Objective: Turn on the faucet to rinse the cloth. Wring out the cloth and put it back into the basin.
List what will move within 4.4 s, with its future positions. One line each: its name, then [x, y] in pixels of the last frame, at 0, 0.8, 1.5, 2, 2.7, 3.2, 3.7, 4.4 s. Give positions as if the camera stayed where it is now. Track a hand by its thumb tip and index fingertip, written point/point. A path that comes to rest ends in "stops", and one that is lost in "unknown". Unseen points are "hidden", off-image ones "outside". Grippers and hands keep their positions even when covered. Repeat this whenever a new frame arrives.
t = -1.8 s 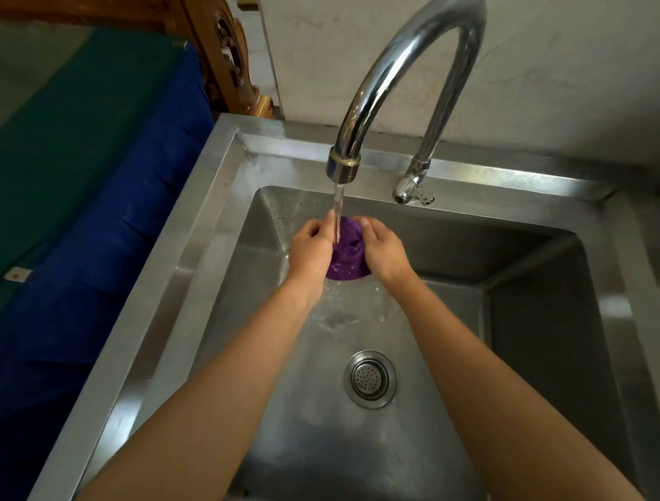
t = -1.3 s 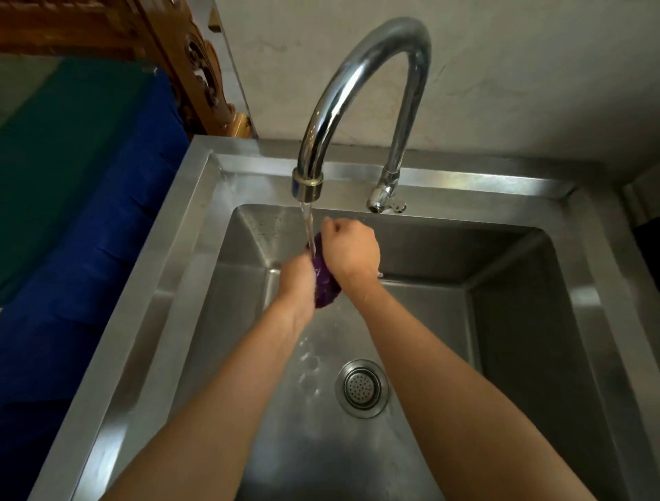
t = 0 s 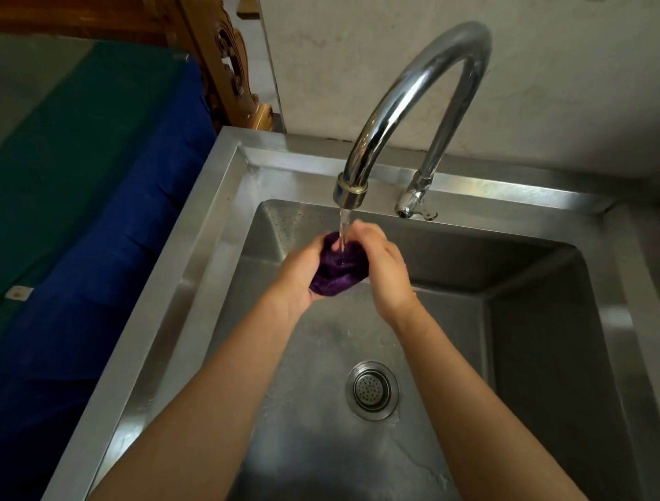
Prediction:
purple cloth: [339, 265] [336, 263] [327, 271] [349, 266] [361, 263] [357, 266] [355, 274] [368, 310]
left hand: [334, 230]/[346, 246] [325, 218]/[332, 229] [329, 226]/[341, 242] [344, 228]/[355, 246] [360, 239]/[359, 245] [355, 242]/[356, 247] [347, 240]/[350, 247] [355, 256]/[370, 281]
right hand: [348, 232]/[331, 243] [347, 226]/[350, 240] [333, 227]/[333, 232] [357, 211]/[356, 238] [426, 187]/[414, 210] [410, 196]/[412, 212] [421, 200]/[402, 210] [369, 291]/[373, 265]

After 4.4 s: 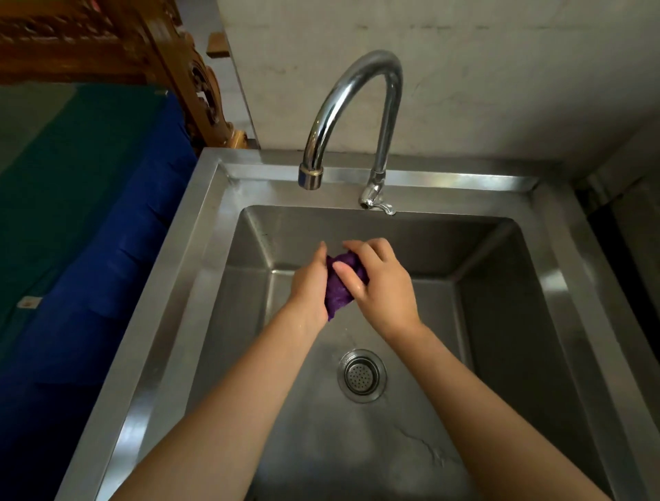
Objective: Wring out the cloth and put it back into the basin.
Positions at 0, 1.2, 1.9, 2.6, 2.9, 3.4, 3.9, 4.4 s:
purple cloth: [341, 283] [365, 298] [374, 281] [370, 278] [369, 281] [354, 273] [350, 281] [356, 259]
left hand: [327, 241]/[342, 261] [353, 261]/[367, 277] [354, 246]/[356, 270] [348, 241]/[360, 270] [341, 229]/[352, 270] [329, 249]/[337, 264] [342, 269]/[358, 282] [334, 211]/[333, 257]
right hand: [338, 261]/[342, 244] [358, 314]/[360, 263] [377, 240]/[367, 270] [383, 244]/[380, 265] [379, 235]/[373, 269] [344, 278]/[354, 239] [334, 243]/[351, 256] [362, 226]/[362, 256]

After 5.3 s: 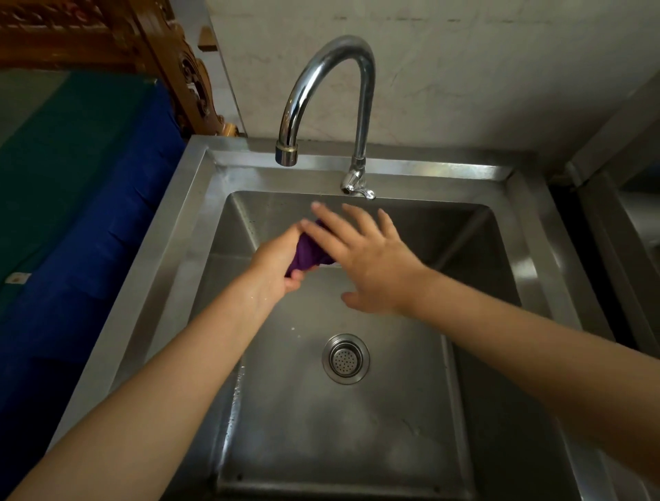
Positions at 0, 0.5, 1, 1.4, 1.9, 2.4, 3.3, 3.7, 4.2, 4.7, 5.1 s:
purple cloth: [309, 253] [326, 255] [339, 269] [348, 272] [343, 277] [356, 268] [465, 219] outside outside hidden hidden
left hand: [307, 223]/[312, 248] [313, 200]/[307, 242] [344, 220]/[323, 251] [358, 235]/[350, 264] [342, 239]/[346, 270] [340, 227]/[336, 270] [477, 213]/[475, 200] outside unknown
right hand: [342, 290]/[310, 214] [326, 269]/[340, 263] [319, 299]/[340, 290] [324, 300]/[349, 294] [320, 299]/[335, 295] [373, 240]/[361, 272] [497, 192]/[476, 206] outside unknown

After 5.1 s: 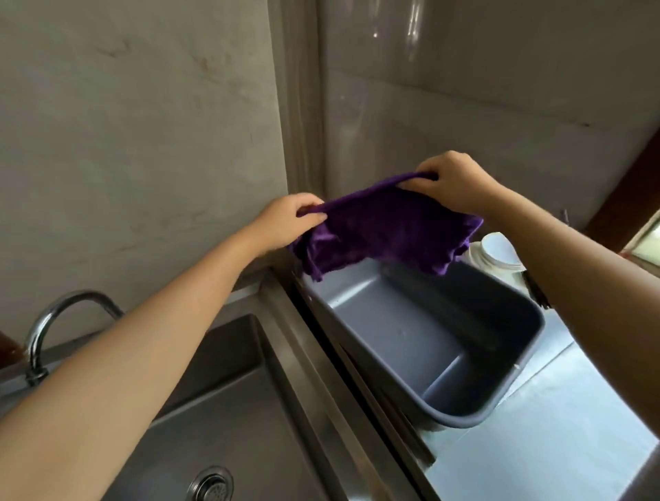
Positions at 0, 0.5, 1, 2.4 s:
purple cloth: [387, 227] [400, 253] [411, 252] [379, 269]
left hand: [325, 213]/[331, 207] [332, 228]/[333, 225] [361, 213]/[360, 217] [365, 250]/[368, 241]
right hand: [396, 179]/[413, 190] [469, 239]/[477, 241] [469, 227]/[475, 235] [411, 250]/[407, 245]

